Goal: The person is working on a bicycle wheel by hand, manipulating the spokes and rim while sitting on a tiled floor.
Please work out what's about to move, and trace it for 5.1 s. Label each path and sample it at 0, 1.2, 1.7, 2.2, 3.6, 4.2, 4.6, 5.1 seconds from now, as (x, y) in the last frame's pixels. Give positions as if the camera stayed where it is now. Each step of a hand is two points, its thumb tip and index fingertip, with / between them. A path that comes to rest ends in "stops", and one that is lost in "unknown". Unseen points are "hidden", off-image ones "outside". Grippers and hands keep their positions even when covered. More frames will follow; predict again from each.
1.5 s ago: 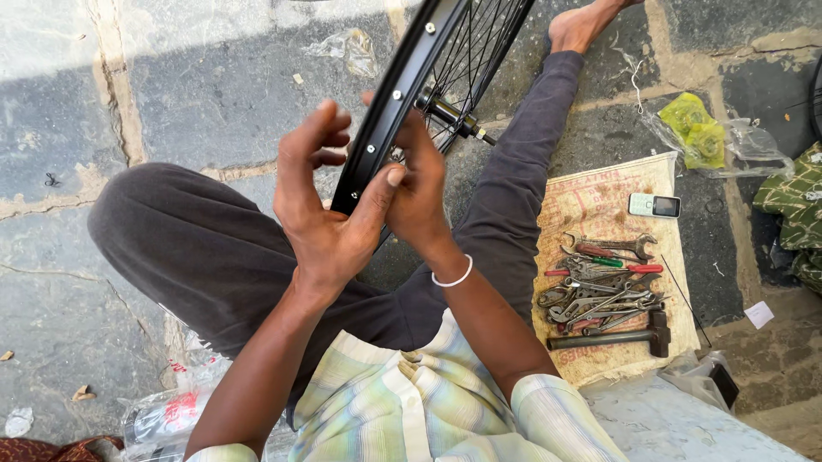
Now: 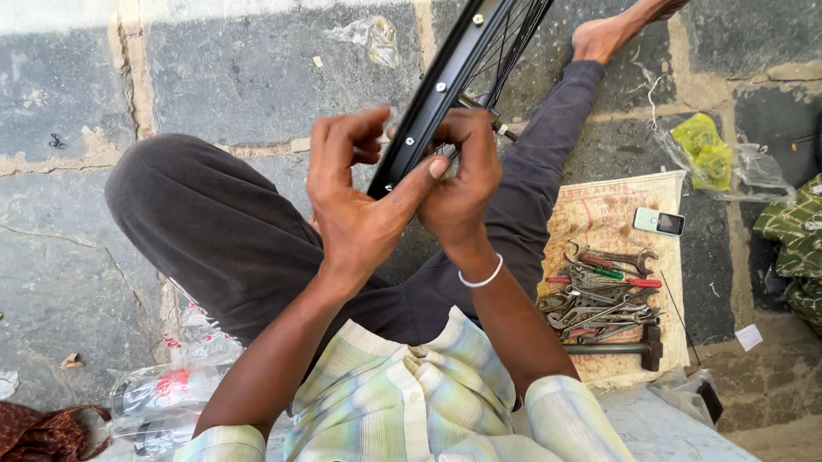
black spoked bicycle wheel: (460, 87) (489, 95) (490, 107) (478, 103) (492, 108) (460, 103) (458, 109) (473, 103)
small round metal spoke wrench: (446, 153) (461, 170) hidden hidden (421, 139) (456, 156) (414, 170) (422, 168)
left hand: (432, 157)/(380, 108) (452, 187)/(423, 126) (462, 175)/(420, 122) (453, 181)/(423, 144) (448, 190)/(410, 132) (413, 157)/(394, 125) (405, 193)/(385, 160) (412, 193)/(399, 159)
right hand: (410, 139)/(435, 137) (431, 159)/(468, 132) (422, 156)/(458, 143) (439, 158)/(448, 136) (412, 151)/(450, 142) (442, 171)/(468, 149) (423, 172)/(415, 150) (408, 181)/(424, 129)

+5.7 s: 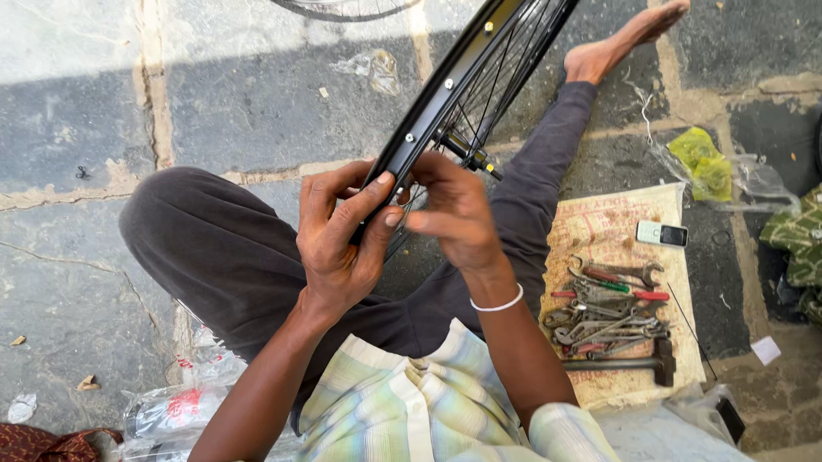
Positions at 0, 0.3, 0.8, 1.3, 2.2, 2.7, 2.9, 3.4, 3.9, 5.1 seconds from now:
black spoked bicycle wheel: (456, 122) (457, 120) (468, 111) (464, 115) (450, 122) (443, 115) (445, 122) (456, 102) (475, 119) (521, 90)
small round metal spoke wrench: (405, 195) (409, 194) (408, 196) (407, 197) hidden hidden hidden (456, 150) (409, 179) (439, 134)
left hand: (404, 210)/(389, 176) (398, 218)/(338, 159) (418, 212)/(384, 166) (409, 206)/(376, 197) (420, 209)/(388, 162) (420, 198)/(397, 161) (418, 210)/(393, 163) (425, 178)/(409, 126) (404, 205)/(385, 182) (436, 167)/(423, 140)
right hand: (401, 223)/(389, 174) (401, 216)/(399, 173) (411, 197)/(414, 150) (421, 209)/(419, 193) (405, 193)/(438, 177) (405, 193)/(421, 182) (400, 189)/(426, 168) (451, 179)/(468, 155) (405, 179)/(415, 153) (425, 145)/(439, 112)

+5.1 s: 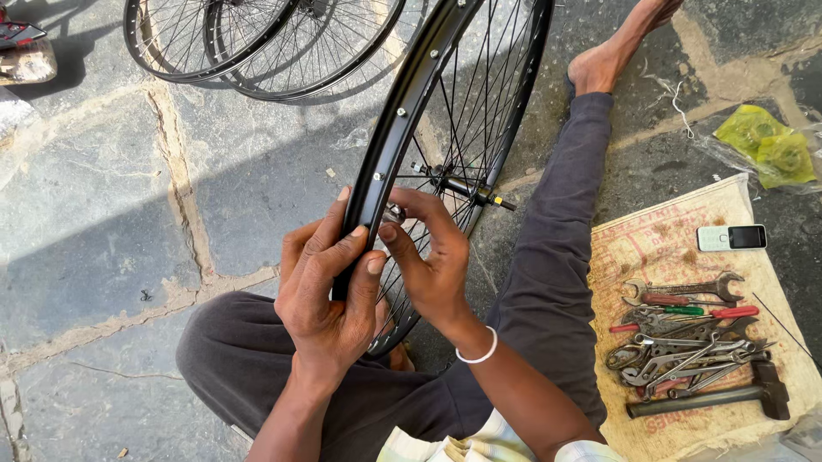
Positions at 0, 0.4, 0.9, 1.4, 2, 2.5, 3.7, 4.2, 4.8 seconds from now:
black spoked bicycle wheel: (447, 167) (446, 167) (430, 171) (426, 165) (424, 156) (424, 158) (439, 149) (437, 163) (444, 166)
small round metal spoke wrench: (394, 213) (390, 242) hidden hidden hidden hidden hidden hidden hidden
left hand: (383, 253)/(363, 233) (387, 256)/(366, 241) (389, 261)/(364, 241) (396, 266)/(371, 243) (407, 270)/(356, 223) (419, 262)/(369, 232) (415, 243)/(369, 197) (426, 271)/(410, 212) (434, 269)/(420, 207)
right hand: (382, 227)/(391, 192) (392, 247)/(390, 234) (373, 261)/(373, 196) (395, 244)/(409, 188) (417, 238)/(423, 205) (401, 264)/(386, 213) (389, 218)/(425, 209) (407, 232)/(444, 211) (412, 239)/(432, 216)

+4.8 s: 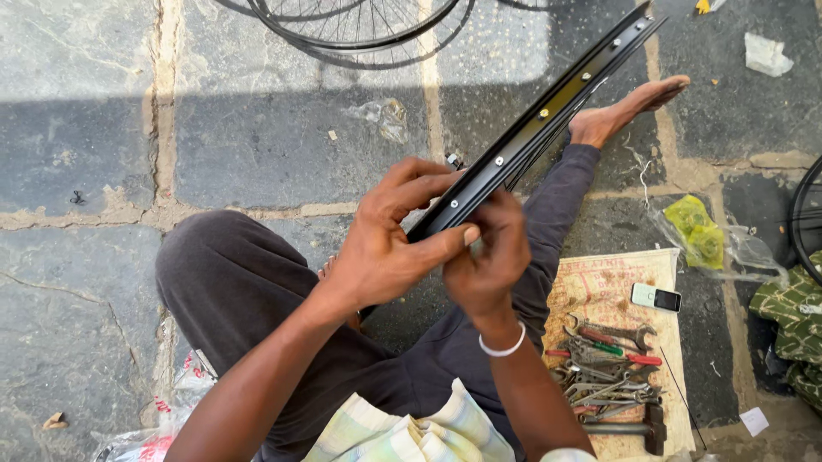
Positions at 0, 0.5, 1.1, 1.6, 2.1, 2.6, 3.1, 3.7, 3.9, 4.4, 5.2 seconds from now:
black spoked bicycle wheel: (516, 151) (530, 150) (524, 144) (524, 154) (528, 134) (528, 133) (521, 137) (513, 133) (508, 134) (505, 141) (511, 144)
left hand: (480, 243)/(474, 185) (483, 225)/(441, 165) (475, 228)/(458, 167) (478, 223)/(455, 156) (460, 218)/(461, 181) (473, 215)/(464, 183) (469, 213)/(461, 184) (466, 213)/(458, 180) (466, 210)/(457, 176) (478, 222)/(453, 165) (478, 218)/(442, 193)
right hand: (449, 214)/(473, 197) (452, 191)/(492, 193) (476, 219)/(475, 155) (465, 208)/(467, 192) (481, 195)/(492, 174) (465, 198)/(478, 160) (461, 195)/(488, 167) (459, 193)/(484, 166) (474, 215)/(474, 196) (480, 186)/(488, 149) (484, 220)/(486, 187)

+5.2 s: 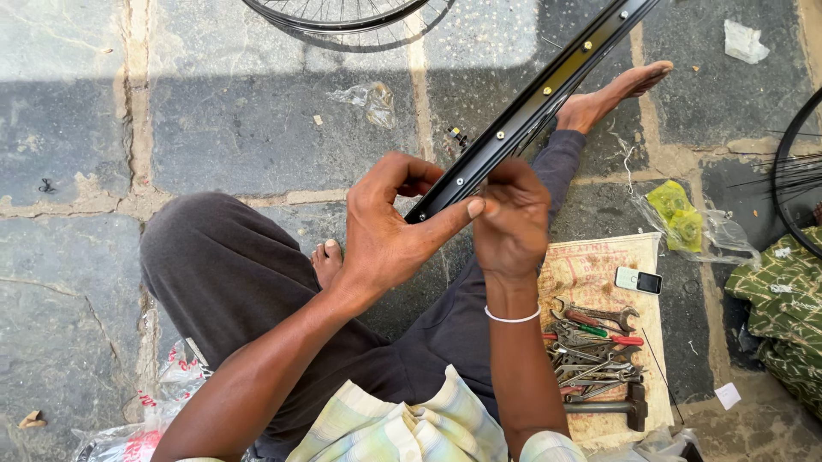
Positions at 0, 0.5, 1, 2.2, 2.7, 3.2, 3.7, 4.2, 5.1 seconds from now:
left hand: (476, 205)/(439, 179) (477, 223)/(470, 170) (476, 204)/(455, 166) (476, 201)/(452, 163) (479, 207)/(458, 166) (471, 213)/(459, 151) (468, 204)/(444, 175) (475, 220)/(463, 165) (462, 207)/(460, 176)
right hand: (482, 206)/(484, 173) (455, 193)/(494, 179) (475, 194)/(499, 184) (446, 189)/(482, 186) (469, 182)/(493, 156) (476, 211)/(495, 180) (460, 203)/(468, 156) (446, 214)/(479, 192) (474, 194)/(478, 172)

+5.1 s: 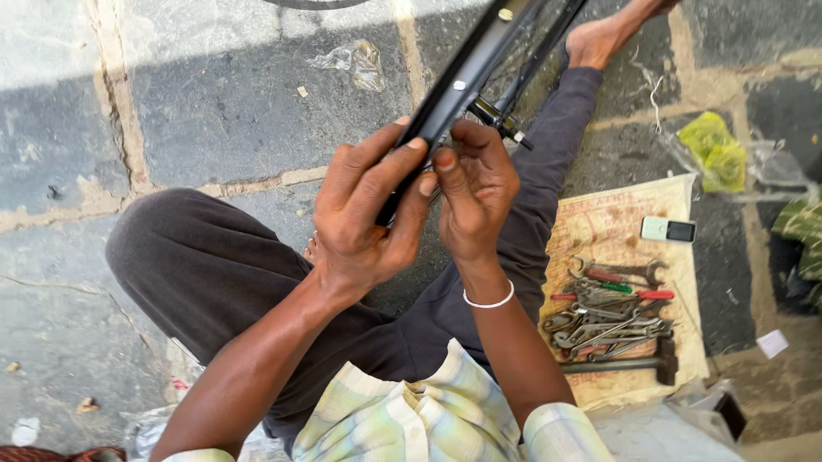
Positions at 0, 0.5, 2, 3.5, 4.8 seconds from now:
black spoked bicycle wheel: (473, 96) (486, 93) (445, 85) (469, 83) (469, 93)
small round metal spoke wrench: (444, 141) (423, 135) hidden hidden hidden
left hand: (425, 178)/(412, 144) (405, 168)/(392, 139) (426, 160)/(385, 123) (431, 183)/(411, 126) (447, 177)/(416, 119)
right hand: (444, 159)/(449, 132) (410, 146)/(424, 120) (411, 173)/(415, 113) (517, 122)/(514, 90) (436, 157)/(454, 135)

